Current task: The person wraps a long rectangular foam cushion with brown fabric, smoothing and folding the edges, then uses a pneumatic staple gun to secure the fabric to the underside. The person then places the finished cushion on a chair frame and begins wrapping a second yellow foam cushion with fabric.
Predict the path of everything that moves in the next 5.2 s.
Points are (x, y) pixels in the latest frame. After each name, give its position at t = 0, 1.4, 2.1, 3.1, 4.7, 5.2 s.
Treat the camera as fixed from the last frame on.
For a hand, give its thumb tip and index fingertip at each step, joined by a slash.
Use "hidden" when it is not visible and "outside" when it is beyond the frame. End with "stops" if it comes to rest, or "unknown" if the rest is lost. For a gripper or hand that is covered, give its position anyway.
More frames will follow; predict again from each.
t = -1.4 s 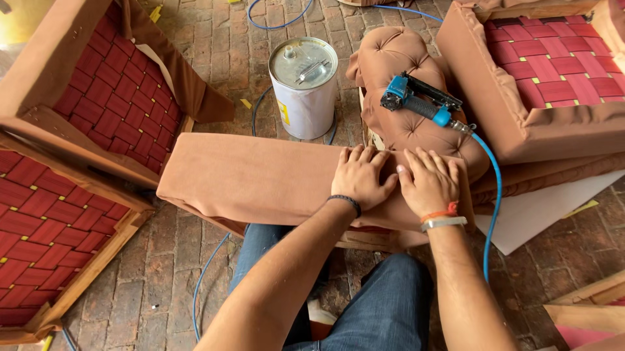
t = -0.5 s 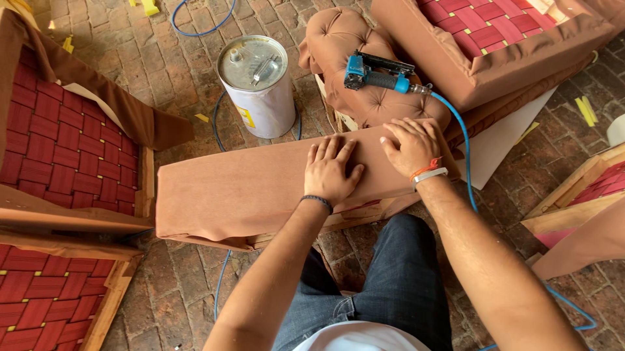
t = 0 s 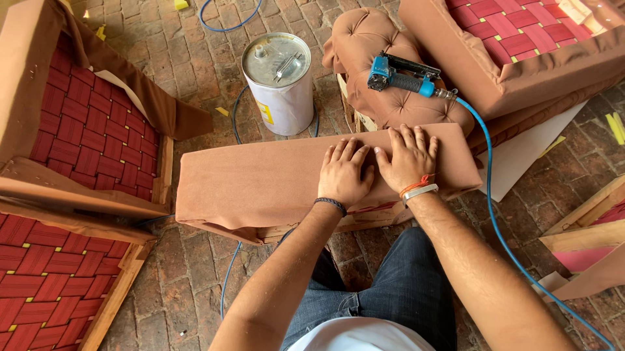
brown fabric-covered wooden seat frame with red webbing: (322, 180) (322, 180) (322, 180) (322, 180) (203, 187) (240, 165)
left hand: (370, 168)/(363, 145) (362, 154)/(347, 125) (364, 155)/(347, 128) (366, 160)/(352, 130) (261, 186)/(247, 164) unknown
right hand: (379, 150)/(393, 129) (371, 140)/(383, 121) (374, 143)/(386, 123) (378, 139)/(389, 121) unknown

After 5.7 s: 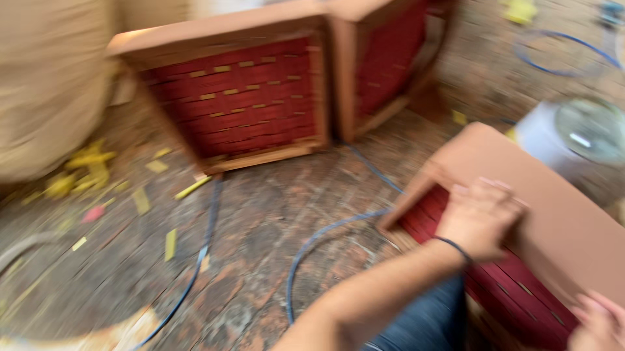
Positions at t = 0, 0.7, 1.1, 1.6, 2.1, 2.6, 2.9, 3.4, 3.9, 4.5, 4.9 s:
brown fabric-covered wooden seat frame with red webbing: (537, 229) outside outside outside outside outside outside outside outside outside outside
left hand: (497, 249)/(518, 208) (465, 176)/(452, 157) (498, 233)/(495, 220) (546, 303)/(575, 277) (570, 299)/(584, 298) (599, 307)/(599, 294) (583, 318)/(585, 291) (571, 305)/(567, 291) (584, 310)/(572, 298) (567, 311)/(567, 309) (578, 269)/(559, 251)
right hand: (593, 305)/(588, 289) outside outside outside (613, 342)/(622, 323) (615, 333)/outside (592, 321)/(620, 318) (588, 320)/(600, 308) (590, 313)/(588, 312) (600, 336)/(594, 331) (594, 349)/(584, 345)

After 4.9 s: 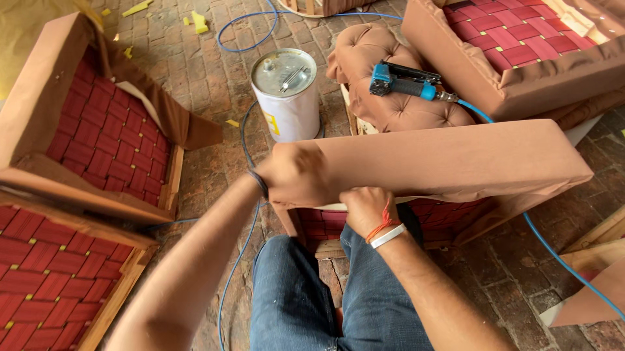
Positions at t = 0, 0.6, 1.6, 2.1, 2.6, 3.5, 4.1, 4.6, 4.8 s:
blue pneumatic staple gun: (402, 83) (402, 83) (402, 83) (403, 81) (402, 116) (378, 237) (343, 239) (327, 242) (327, 244)
left hand: (312, 169)/(303, 165) (355, 182)/(368, 154) (351, 214)/(374, 170) (344, 215)/(368, 171) (342, 214)/(368, 171) (337, 208)/(372, 168) (326, 174)/(333, 152) (323, 165)/(332, 151) (323, 165)/(333, 150)
right hand: (352, 202)/(349, 206) (353, 211)/(350, 217) (351, 214)/(358, 215) (390, 115)/(408, 68) (407, 130)/(388, 102) (383, 253)/(373, 226) (340, 252)/(342, 230) (324, 254)/(323, 231) (324, 255)/(321, 229)

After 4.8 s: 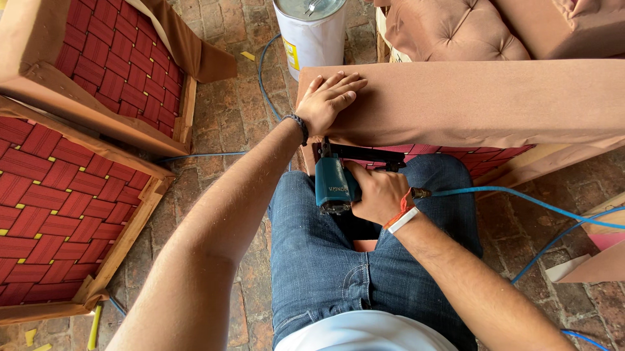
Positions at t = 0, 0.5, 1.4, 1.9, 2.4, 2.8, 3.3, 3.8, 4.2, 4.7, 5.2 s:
brown fabric-covered wooden seat frame with red webbing: (467, 109) (471, 110) (466, 115) (452, 124) (453, 123) (464, 114) (469, 117) (462, 123) (466, 122) (467, 121) (469, 116)
blue pneumatic staple gun: (353, 177) (366, 176) (564, 66) (578, 77) stops
left hand: (354, 95)/(365, 79) (350, 89)/(361, 75) (380, 129)/(370, 89) (405, 148)/(420, 131) (407, 145)/(410, 140) (407, 138)/(406, 134) (365, 82)/(347, 70) (427, 69)/(428, 70) (469, 86)/(475, 69) (396, 76)/(398, 77) (417, 155)/(460, 120)
right hand: (347, 191)/(347, 164) (365, 193)/(363, 166) (539, 90)/(550, 65) (452, 157)/(453, 141) (430, 146)/(426, 135) (414, 145)/(420, 134) (423, 140)/(421, 142) (419, 153)/(419, 154) (415, 156)/(418, 158) (410, 152)/(410, 155) (416, 155)/(412, 149)

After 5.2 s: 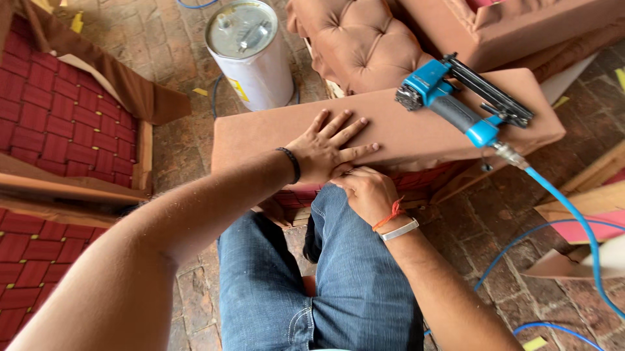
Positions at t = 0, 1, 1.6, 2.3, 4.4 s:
blue pneumatic staple gun: (457, 100) (397, 202) (367, 205) (354, 208) (419, 85)
left hand: (349, 180)/(380, 143) (342, 169)/(380, 123) (353, 142)/(371, 122) (344, 128)/(366, 115) (359, 318)/(378, 329)
right hand: (343, 183)/(336, 179) (394, 215)/(400, 188) (368, 222)/(373, 193) (355, 217)/(356, 197) (386, 117)/(410, 68)

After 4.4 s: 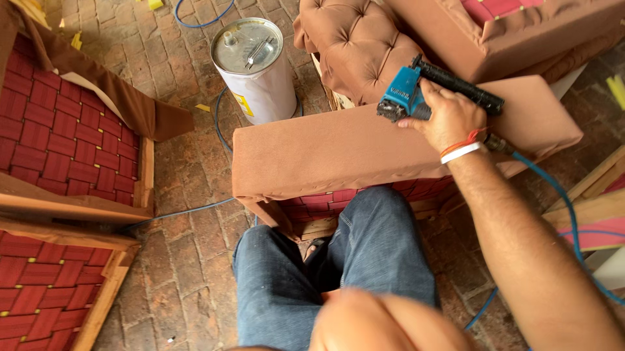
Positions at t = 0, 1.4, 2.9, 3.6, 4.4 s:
brown fabric-covered wooden seat frame with red webbing: (395, 148) (400, 147) (384, 163) (387, 150) (407, 147)
blue pneumatic staple gun: (432, 98) (368, 50) stops
left hand: (429, 332)/(448, 343) (346, 130)/(324, 114) (355, 148)/(338, 119) (356, 149)/(333, 118) (274, 138)/(250, 126)
right hand: (399, 129)/(421, 81) (362, 131)/(364, 109) (463, 119)/(489, 90) (483, 108)/(506, 84) (370, 107)/(373, 107)

